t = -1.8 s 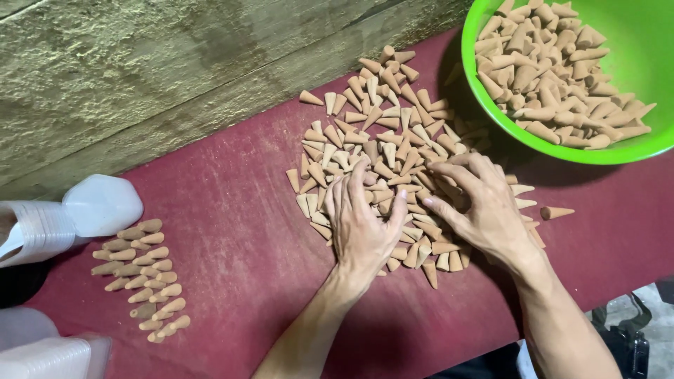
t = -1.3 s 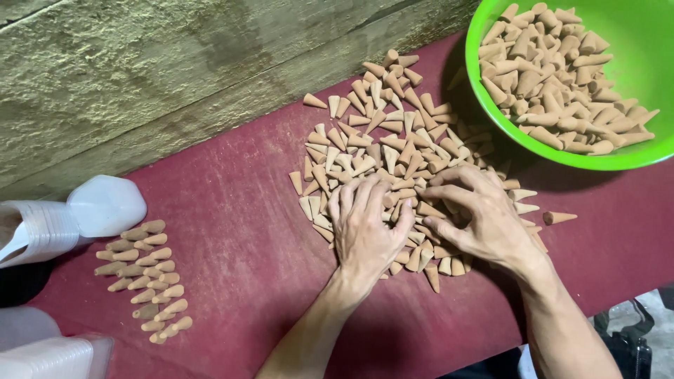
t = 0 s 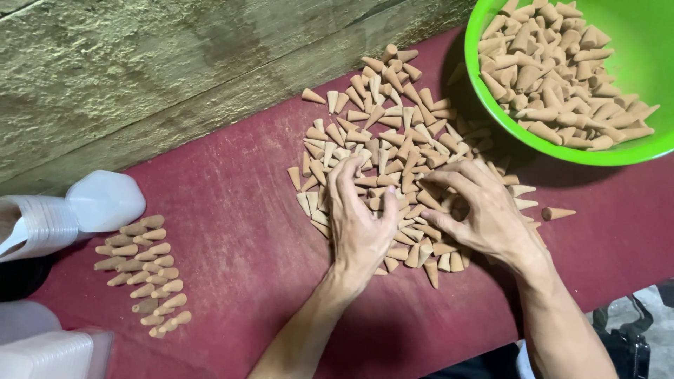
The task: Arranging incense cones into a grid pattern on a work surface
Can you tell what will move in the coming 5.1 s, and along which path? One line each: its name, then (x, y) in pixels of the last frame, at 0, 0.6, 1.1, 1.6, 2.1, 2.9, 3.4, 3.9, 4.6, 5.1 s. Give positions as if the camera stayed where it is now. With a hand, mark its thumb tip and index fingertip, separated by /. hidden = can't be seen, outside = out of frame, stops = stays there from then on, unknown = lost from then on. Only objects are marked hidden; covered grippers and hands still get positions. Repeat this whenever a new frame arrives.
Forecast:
tan incense cone: hidden hidden hidden hidden hidden (443, 182) (300, 237) (114, 295) (112, 289) (116, 285)
left hand: (388, 192)/(361, 159) (377, 167)/(375, 144) (382, 162)/(376, 143) (381, 157)/(373, 137) (387, 190)/(393, 184) (445, 213)/(445, 179) (263, 311)/(269, 264) (117, 347)/(58, 317) (110, 348)/(68, 315) (120, 342)/(81, 308)
right hand: (423, 215)/(427, 179) (435, 215)/(441, 177) (466, 170)/(457, 175) (454, 179)/(455, 173) (452, 183)/(456, 173) (430, 217)/(440, 192) (295, 261)/(293, 245) (76, 329)/(70, 325) (112, 297)/(96, 303) (116, 297)/(99, 301)

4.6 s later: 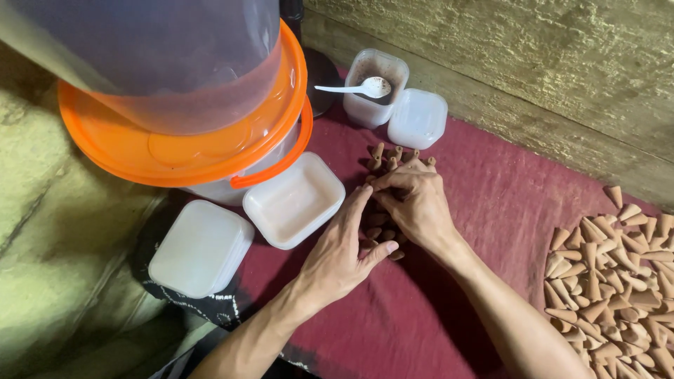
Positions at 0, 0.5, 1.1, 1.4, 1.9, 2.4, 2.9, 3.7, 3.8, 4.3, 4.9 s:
left hand: (397, 242)/(372, 184) (397, 243)/(373, 186) (394, 239)/(370, 187) (449, 277)/(450, 246) (613, 337)/(623, 305) (621, 298)/(611, 275) (601, 291)/(605, 273) (652, 373)/(661, 344) (650, 372)/(655, 344) (646, 370)/(641, 348) (648, 362)/(639, 353)
right hand: (381, 195)/(374, 190) (379, 196)/(373, 189) (409, 202)/(410, 197) (488, 263)/(489, 258) (641, 319)/(653, 313) (669, 322)/outside (657, 343)/(666, 336) outside outside outside outside

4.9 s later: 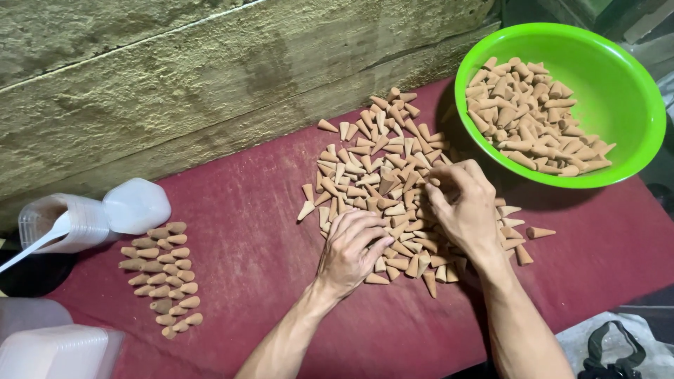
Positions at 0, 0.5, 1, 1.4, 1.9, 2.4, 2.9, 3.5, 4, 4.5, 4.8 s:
tan incense cone: (434, 182) (416, 192) (381, 218) (380, 216) (378, 220) (377, 223) (379, 224) (382, 220) (379, 222) stops
left hand: (392, 239)/(387, 236) (388, 235)/(385, 232) (383, 232)/(372, 212) (383, 231)/(375, 211) (380, 234)/(374, 213) (377, 235)/(374, 216) stops
right hand: (430, 187)/(432, 175) (415, 196)/(416, 181) (386, 225)/(382, 213) (386, 225)/(382, 208) (382, 231)/(383, 206) stops

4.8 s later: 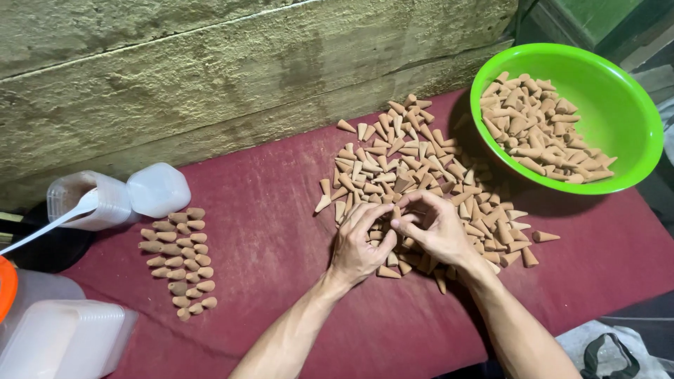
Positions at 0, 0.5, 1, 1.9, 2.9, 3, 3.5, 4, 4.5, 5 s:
tan incense cone: (397, 213) (388, 211) (353, 206) (139, 290) (160, 288) (157, 290) (163, 288) stops
left hand: (390, 228)/(393, 206) (385, 223)/(386, 205) (350, 229)/(346, 204) (139, 335)/(114, 309) (181, 318)/(157, 296) (180, 319)/(157, 297) (178, 334)/(145, 323) (346, 275)/(333, 240) (420, 230)/(409, 196) (425, 227)/(411, 207)
right hand: (394, 224)/(396, 202) (391, 222)/(392, 199) (359, 217)/(358, 190) (131, 303)/(124, 292) (161, 295)/(153, 287) (155, 299)/(145, 288) (197, 291)/(209, 280) (363, 222)/(360, 213) (442, 186)/(443, 177) (424, 214)/(422, 206)

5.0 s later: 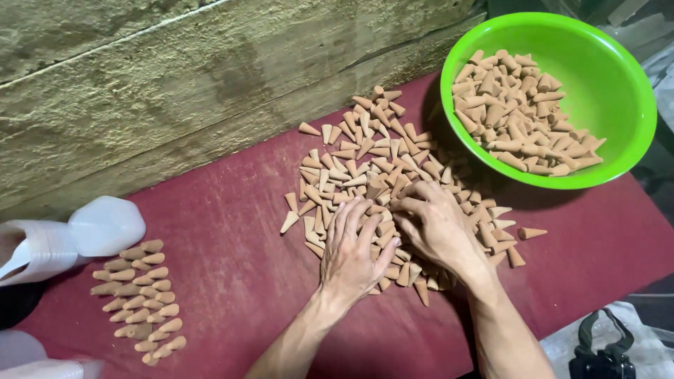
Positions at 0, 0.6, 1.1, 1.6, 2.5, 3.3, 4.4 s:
left hand: (398, 238)/(381, 218) (395, 238)/(385, 209) (397, 241)/(387, 226) (397, 240)/(385, 222) (396, 240)/(391, 228) (365, 221)/(363, 209) (352, 216)/(365, 211)
right hand: (399, 220)/(396, 212) (431, 193)/(426, 186) (416, 215)/(418, 211) (417, 193)/(404, 188) (424, 198)/(418, 185) (401, 231)/(396, 210) (396, 240)/(398, 228)

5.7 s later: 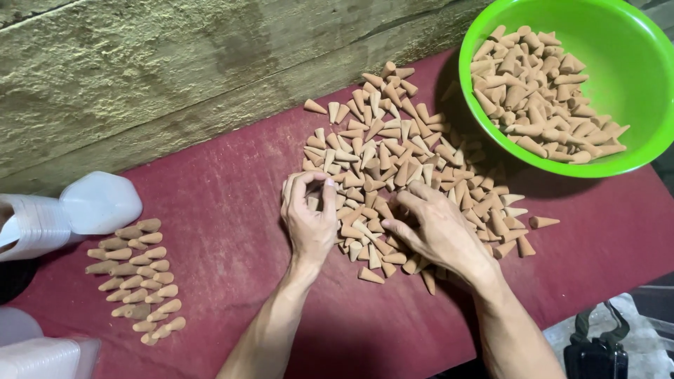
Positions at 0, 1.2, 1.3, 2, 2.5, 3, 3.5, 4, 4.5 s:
brown incense cone: hidden hidden hidden hidden (386, 191) (389, 199) (360, 213) (267, 293) outside
left hand: (327, 181)/(324, 181) (353, 199)/(358, 187) (349, 194)/(352, 184) (364, 203)/(353, 178) (359, 208)/(351, 203) (359, 204)/(350, 195) (365, 216)/(362, 210) (266, 325)/(254, 291) outside
right hand: (388, 224)/(394, 211) (385, 216)/(389, 198) (386, 216)/(391, 199) (371, 214)/(379, 167) (378, 207)/(393, 189) (388, 208)/(387, 185) (383, 215)/(371, 189) (283, 296)/(278, 275) outside/(63, 374)

